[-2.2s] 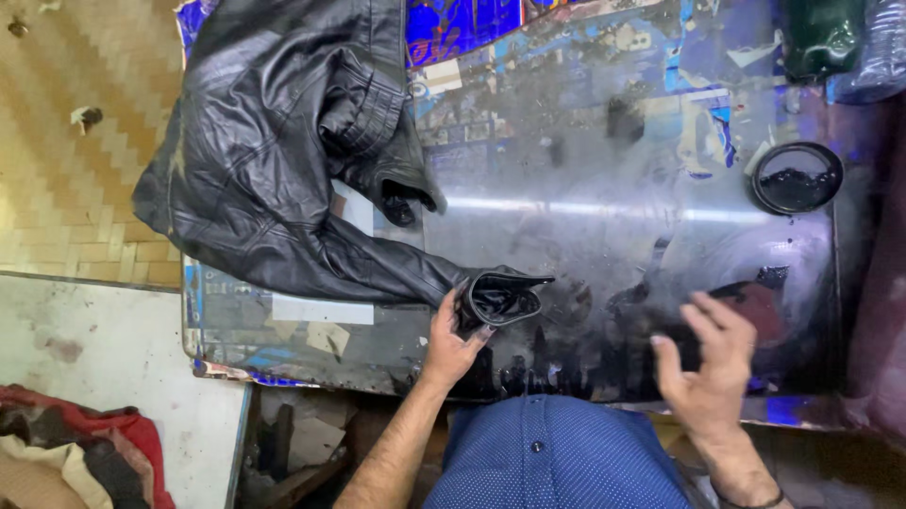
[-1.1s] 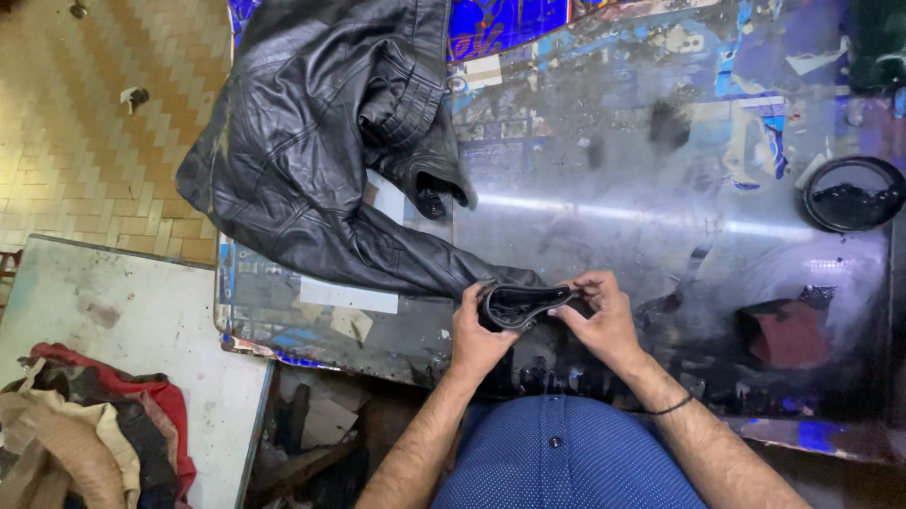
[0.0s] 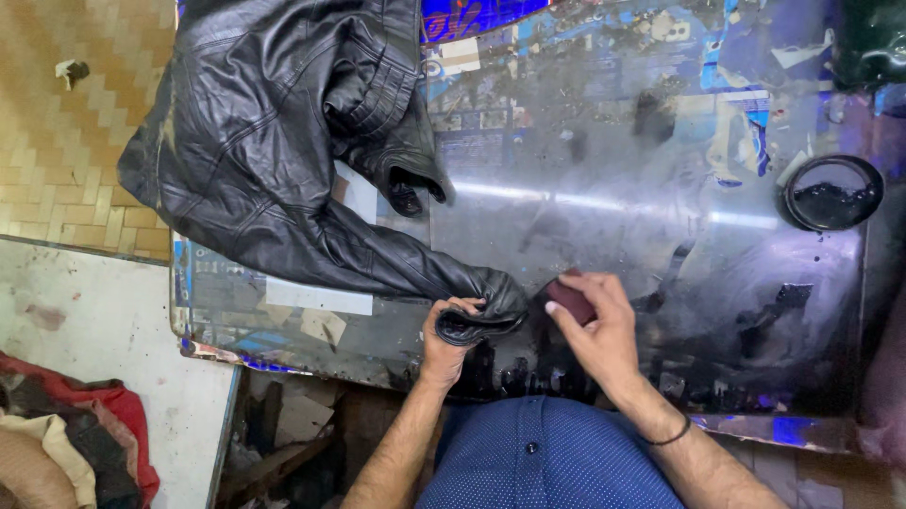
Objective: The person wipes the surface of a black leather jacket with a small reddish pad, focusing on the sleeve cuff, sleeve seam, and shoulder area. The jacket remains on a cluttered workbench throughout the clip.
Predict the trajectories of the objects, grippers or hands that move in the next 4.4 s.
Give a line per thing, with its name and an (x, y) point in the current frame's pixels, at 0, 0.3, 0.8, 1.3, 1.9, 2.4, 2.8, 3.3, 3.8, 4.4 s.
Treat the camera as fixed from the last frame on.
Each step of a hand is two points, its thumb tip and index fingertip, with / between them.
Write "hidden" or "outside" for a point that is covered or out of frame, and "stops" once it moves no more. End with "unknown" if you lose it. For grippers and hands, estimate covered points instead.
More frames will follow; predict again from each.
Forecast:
black leather jacket: (283, 141) (293, 156) (303, 150) (309, 150) (312, 150) (314, 151) (318, 148) (336, 163) (344, 184) (335, 182)
small reddish pad: (568, 298) (576, 304) (569, 299) (611, 303) (596, 307) (588, 325) (573, 340) (851, 352) (812, 336) (723, 344)
left hand: (490, 336)/(466, 319) (499, 339)/(475, 320) (514, 326)/(493, 312) (531, 316)/(508, 292) (546, 318)/(524, 297) (553, 317)/(534, 294) (554, 317)/(542, 295) (551, 332)/(535, 306) (542, 341)/(523, 309) (541, 336)/(522, 305)
right hand: (553, 310)/(565, 282) (562, 324)/(580, 296) (566, 307)/(584, 278) (597, 316)/(627, 292) (581, 320)/(602, 296) (572, 335)/(595, 312) (565, 346)/(588, 322) (819, 340)/(859, 334) (802, 346)/(793, 324) (707, 342)/(720, 329)

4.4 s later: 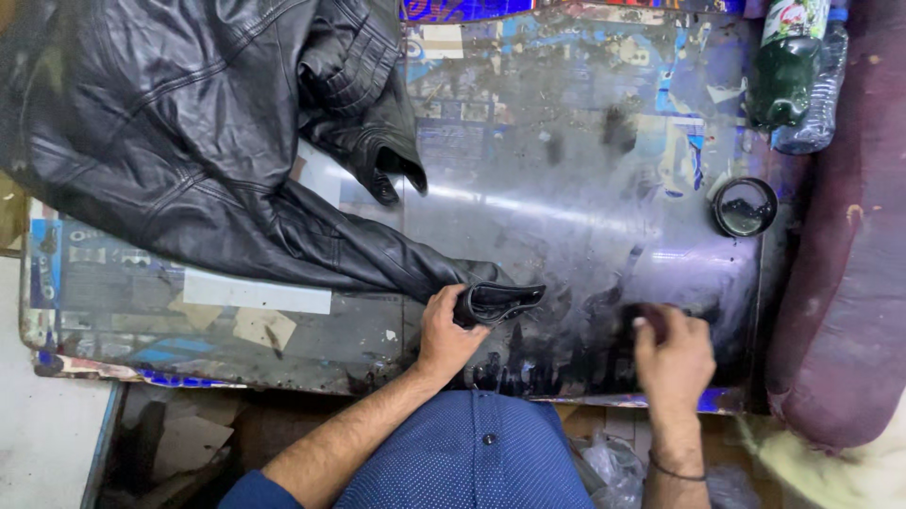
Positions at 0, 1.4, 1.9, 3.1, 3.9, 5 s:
black leather jacket: (238, 130) (226, 154) (232, 168) (225, 164) (226, 159) (226, 150)
small reddish pad: (650, 322) (503, 305) (451, 347) (524, 330) (486, 347) (471, 340)
left hand: (486, 322)/(468, 289) (468, 335)/(457, 314) (453, 343)/(444, 317) (454, 336)/(441, 313) (455, 337)/(443, 313) (463, 329)/(454, 307)
right hand: (643, 320)/(654, 308) (490, 326)/(496, 303) (452, 378)/(447, 354) (504, 334)/(524, 318) (471, 359)/(489, 334) (460, 363)/(476, 336)

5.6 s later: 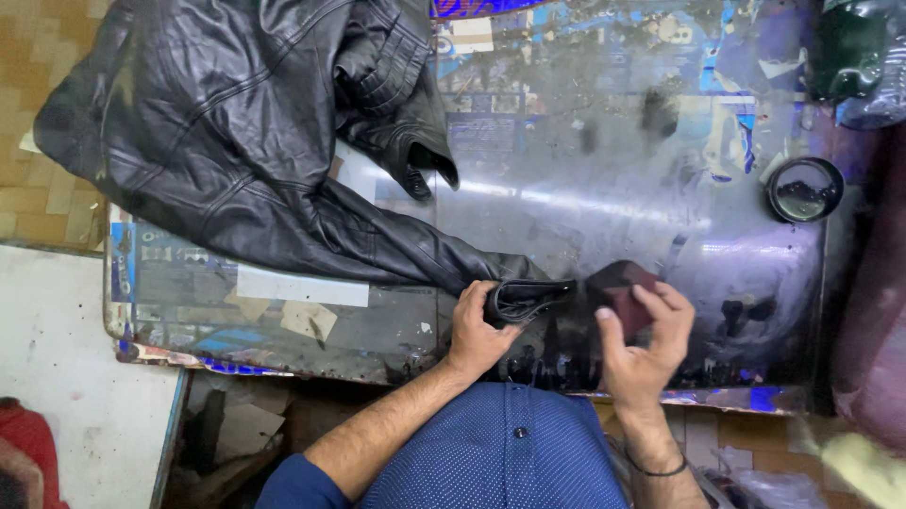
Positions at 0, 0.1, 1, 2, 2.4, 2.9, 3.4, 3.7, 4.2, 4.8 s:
black leather jacket: (278, 124) (272, 121) (259, 99) (243, 112) (246, 117) (248, 121) (247, 117) (248, 118) (250, 119) (245, 125)
small reddish pad: (621, 296) (592, 295) (499, 286) (586, 297) (563, 314) (540, 324) (544, 317) (546, 312) (547, 327) (542, 275)
left hand: (521, 317)/(499, 289) (518, 315)/(494, 287) (371, 295)/(394, 265) (455, 323)/(471, 299) (461, 352)/(462, 311) (456, 344)/(462, 324) (459, 339)/(452, 341) (470, 340)/(472, 329) (472, 346)/(482, 334) (487, 349)/(500, 330)
right hand: (604, 307)/(638, 289) (576, 313)/(601, 290) (493, 312)/(512, 270) (578, 315)/(595, 284) (551, 332)/(565, 298) (529, 347)/(537, 311) (519, 332)/(535, 301) (522, 330)/(545, 299) (525, 349)/(549, 314) (529, 296)/(545, 267)

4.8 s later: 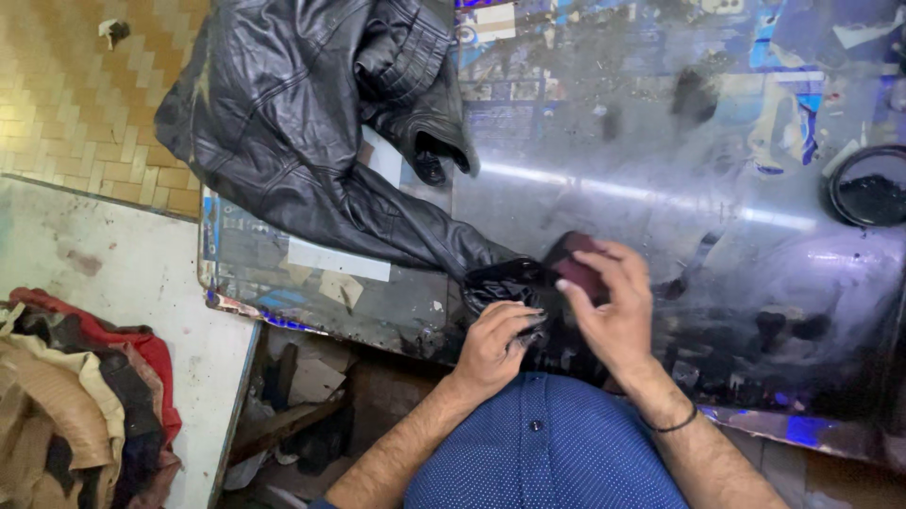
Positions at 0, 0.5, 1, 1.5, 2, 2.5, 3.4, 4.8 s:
black leather jacket: (317, 119) (334, 123) (382, 113) (388, 121) (358, 128) (346, 145) (377, 180) (402, 198)
small reddish pad: (578, 267) (710, 315) stops
left hand: (521, 336)/(535, 318) (498, 312)/(456, 286) (490, 270)/(472, 251) (293, 203)/(291, 196) (284, 173)/(271, 145) (251, 194)/(236, 168) (334, 240)/(293, 229) (500, 333)/(527, 293)
right hand: (568, 289)/(586, 260) (689, 315)/(737, 295) (667, 251)/(681, 230) (672, 246)/(679, 239) (624, 333)/(670, 290) (719, 312)/(787, 290) (680, 356)/(684, 328) (646, 300)/(684, 283)

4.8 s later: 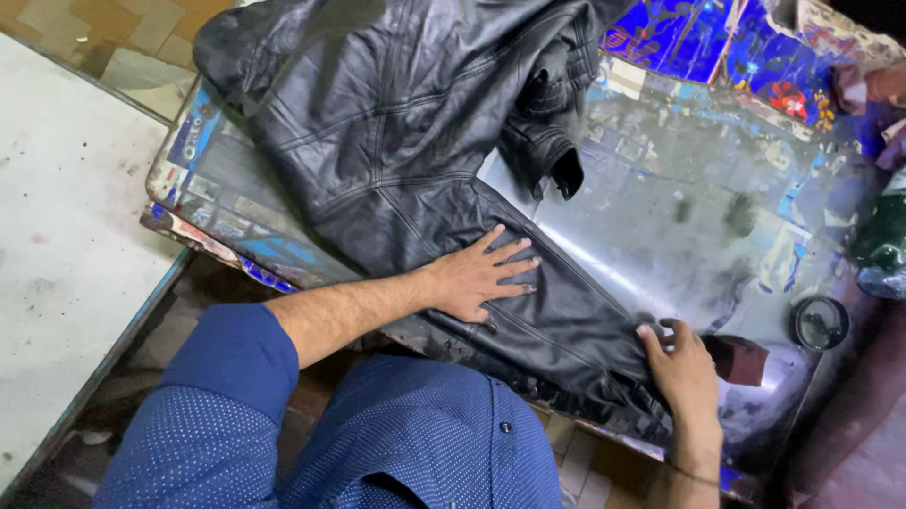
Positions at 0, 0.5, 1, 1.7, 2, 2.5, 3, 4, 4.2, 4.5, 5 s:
black leather jacket: (425, 144) (418, 115) (416, 96) (404, 96) (402, 114) (407, 127) (395, 134) (409, 140) stops
small reddish pad: (733, 359) (733, 359) (733, 359) (733, 359) (733, 359) (733, 359) (733, 359) (827, 353) (816, 346) (755, 399) (738, 424)
left hand: (486, 321)/(529, 288) (436, 256)/(463, 220) (463, 194)/(479, 187) (448, 210)/(470, 190) (454, 241)/(471, 201) (555, 362)/(597, 348) (540, 377)/(584, 344) (551, 375)/(585, 344) (553, 377)/(585, 343) (553, 377)/(589, 344) (562, 374)/(595, 341)
right hand: (640, 323)/(666, 317) (485, 302)/(521, 253) (441, 272)/(483, 220) (449, 280)/(490, 235) (515, 347)/(561, 315) (637, 373)/(650, 357) (654, 382)/(683, 363) (777, 342)/(802, 329) (773, 336)/(796, 322) (713, 391)/(730, 379) (711, 409)/(717, 392)

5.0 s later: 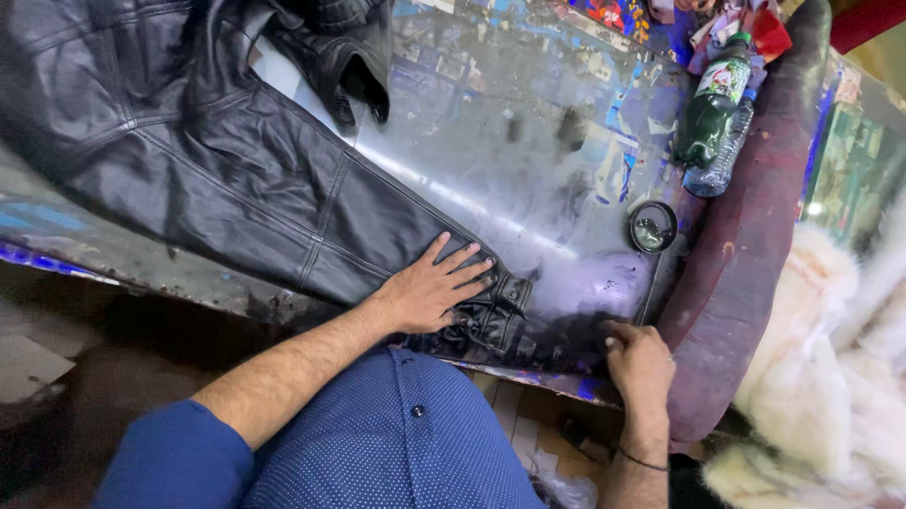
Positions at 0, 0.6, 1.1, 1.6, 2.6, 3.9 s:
small reddish pad: (612, 334) (606, 329) (590, 366) (473, 317) (453, 305) (519, 338)
left hand: (454, 321)/(483, 281) (423, 293)/(452, 264) (416, 300)/(451, 279) (413, 307)/(459, 256) (413, 322)/(461, 268) (441, 329)/(491, 285)
right hand: (606, 333)/(611, 315) (597, 335)/(615, 321) (587, 366)/(608, 357) (464, 326)/(486, 315) (461, 317)/(468, 306) (523, 339)/(536, 336)

